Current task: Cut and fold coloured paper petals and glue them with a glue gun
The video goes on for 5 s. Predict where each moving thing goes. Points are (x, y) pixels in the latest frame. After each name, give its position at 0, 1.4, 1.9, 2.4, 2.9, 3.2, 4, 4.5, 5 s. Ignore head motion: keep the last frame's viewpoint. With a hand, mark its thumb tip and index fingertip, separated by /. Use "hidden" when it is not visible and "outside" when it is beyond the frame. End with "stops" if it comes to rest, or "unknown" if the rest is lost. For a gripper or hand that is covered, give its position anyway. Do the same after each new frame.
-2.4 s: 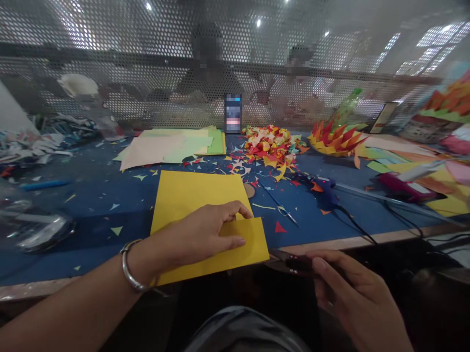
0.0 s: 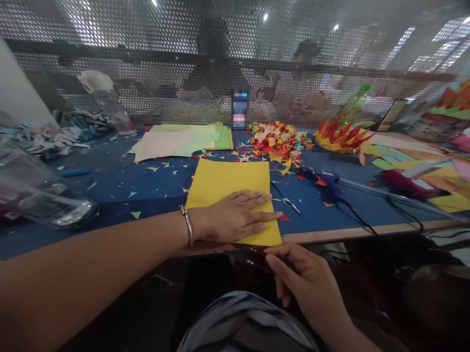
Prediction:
large yellow paper sheet: (232, 188) (232, 188) (232, 188) (232, 188) (232, 188) (229, 198) (229, 194) (222, 164) (180, 128)
yellow paper strip: hidden hidden hidden hidden hidden (229, 229) (232, 229) (256, 196) (256, 191)
small dark thread snips: (257, 256) (229, 254) (205, 252) (188, 258) (298, 220) (311, 197) (286, 188) stops
right hand: (268, 253)/(266, 260) (240, 253)/(237, 257) (220, 255)/(215, 258) (193, 267)/(186, 265) (316, 221)/(309, 219) (317, 198)/(314, 196) (262, 217)/(265, 218) (282, 193)/(277, 190) (283, 195)/(280, 195)

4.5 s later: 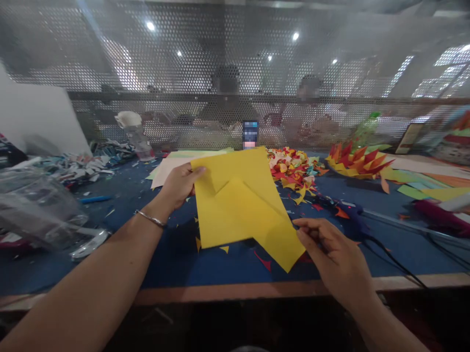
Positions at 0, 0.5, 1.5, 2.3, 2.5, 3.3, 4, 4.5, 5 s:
large yellow paper sheet: (235, 194) (195, 157) (211, 156) (208, 154) (208, 157) (207, 152) stops
yellow paper strip: (270, 230) (271, 224) (270, 226) (271, 229) (271, 228) (270, 227) (271, 229) (284, 247) (284, 247)
light green paper sheet: (198, 154) (198, 154) (198, 154) (198, 154) (190, 167) (228, 143) (234, 159) (181, 99) (203, 167)
pale pink paper sheet: (167, 169) (167, 169) (167, 169) (167, 169) (162, 164) hidden hidden (261, 210) (261, 210)
left hand: (206, 170)/(208, 172) (177, 169)/(178, 165) (210, 161)/(208, 156) (190, 163)/(191, 158) (190, 167)/(195, 161) (200, 153)/(220, 137) (209, 143)/(212, 144) (140, 116)/(141, 103) (182, 177)/(191, 180)
right hand: (301, 230)/(294, 225) (303, 232)/(298, 230) (299, 237)/(294, 234) stops

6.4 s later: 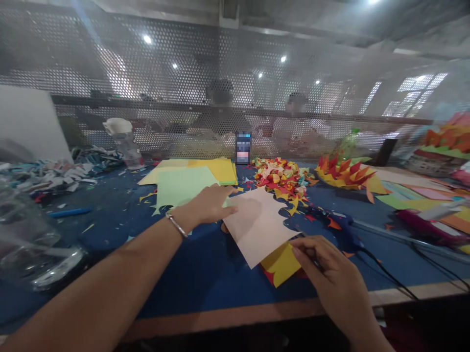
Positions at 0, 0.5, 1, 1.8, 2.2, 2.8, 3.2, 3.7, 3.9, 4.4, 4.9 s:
yellow paper strip: (281, 262) (280, 263) (268, 243) (267, 241) (268, 241) (276, 240) (279, 230) (236, 196) (226, 186) (181, 153) (229, 168)
small dark thread snips: (304, 237) (304, 237) (304, 237) (304, 237) (304, 237) (304, 237) (304, 237) (304, 237) (304, 237) (304, 237) (321, 247)
pale pink paper sheet: (257, 223) (256, 223) (254, 187) (225, 180) stops
left hand: (236, 209)/(237, 193) (242, 205)/(239, 201) (232, 179)/(227, 175) (211, 168)/(208, 167) unknown
right hand: (296, 250)/(291, 249) (297, 249)/(291, 250) (298, 248)/(292, 250) (298, 250)/(292, 251) (299, 249)/(294, 250) (303, 249)/(298, 247) (300, 251)/(295, 247) (297, 245)/(293, 240) (303, 239)/(297, 234) (318, 240)/(311, 238) (326, 251)/(324, 250)

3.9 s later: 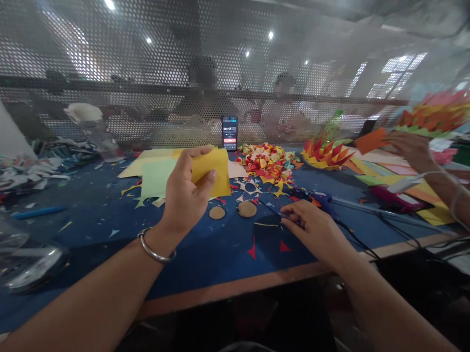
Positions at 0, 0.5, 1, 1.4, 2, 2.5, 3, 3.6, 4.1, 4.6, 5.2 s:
yellow paper strip: (209, 171) (155, 137) (212, 153) (238, 195) (242, 193) (248, 194) (247, 191) (247, 188) (234, 203) (212, 229) (210, 240)
small dark thread snips: (289, 219) (289, 219) (300, 223) (289, 189) (255, 168) (263, 168) (261, 164) (268, 160) (250, 169) (238, 179) (245, 181)
left hand: (215, 171)/(211, 151) (159, 142)/(119, 100) (211, 173)/(186, 133) (240, 197)/(226, 166) (188, 193)/(188, 190) (162, 200)/(165, 184) (213, 189)/(213, 168) (239, 182)/(240, 187) (239, 209)/(243, 181) (231, 195)/(234, 191) (227, 198)/(229, 199)
right hand: (286, 218)/(282, 213) (300, 217)/(294, 216) (307, 226)/(305, 226) (287, 179)/(291, 190) (246, 179)/(253, 184) (253, 178)/(257, 183) (253, 173)/(259, 177) (256, 170)/(265, 175) (245, 180)/(252, 185) (236, 192)/(243, 198) (245, 182)/(246, 197)

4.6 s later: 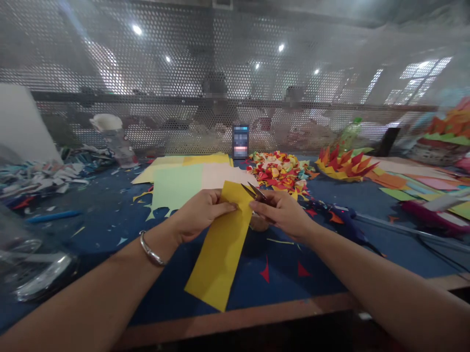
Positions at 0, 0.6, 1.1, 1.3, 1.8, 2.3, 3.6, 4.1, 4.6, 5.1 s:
yellow paper strip: (222, 244) (220, 257) (210, 259) (210, 259) (209, 259) (209, 260) (211, 257) (211, 259) stops
small dark thread snips: (256, 195) (261, 197) (255, 201) (254, 201) (252, 202) stops
left hand: (243, 207)/(247, 202) (239, 211)/(241, 211) (235, 214)/(236, 216) (234, 214)/(237, 217) (234, 215)/(237, 217) (234, 215)/(237, 218) (237, 208)/(241, 212) (239, 209)/(244, 212) (239, 210)/(243, 214) (240, 211)/(243, 216)
right hand: (249, 204)/(256, 211) (259, 193)/(259, 209) (257, 203)/(261, 218) (256, 206)/(261, 219) (255, 206)/(260, 220) (255, 206)/(260, 221) (255, 205)/(263, 221) stops

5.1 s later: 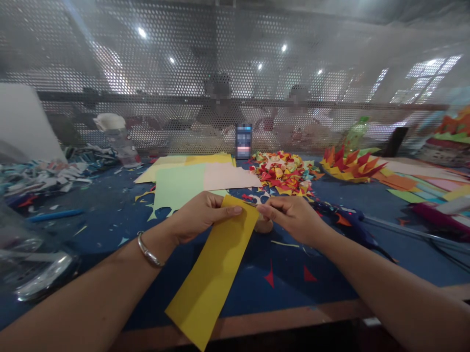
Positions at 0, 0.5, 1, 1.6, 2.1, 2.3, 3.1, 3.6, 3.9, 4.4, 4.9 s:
yellow paper strip: (214, 266) (217, 268) (216, 271) (219, 273) (221, 276) (222, 277) (220, 277) (221, 277) stops
left hand: (244, 212)/(247, 218) (246, 214)/(249, 219) (246, 215)/(249, 221) (248, 218)/(252, 222) (249, 219)/(252, 224) (250, 220)/(253, 224) (250, 219)/(253, 226) (250, 218)/(252, 226) (250, 218)/(253, 227) (252, 219)/(250, 230) (252, 220)/(249, 231)
right hand: (258, 208)/(269, 224) (258, 209)/(270, 225) (258, 209)/(273, 225) (257, 210)/(272, 227) (256, 211)/(272, 227) (256, 211)/(273, 227) stops

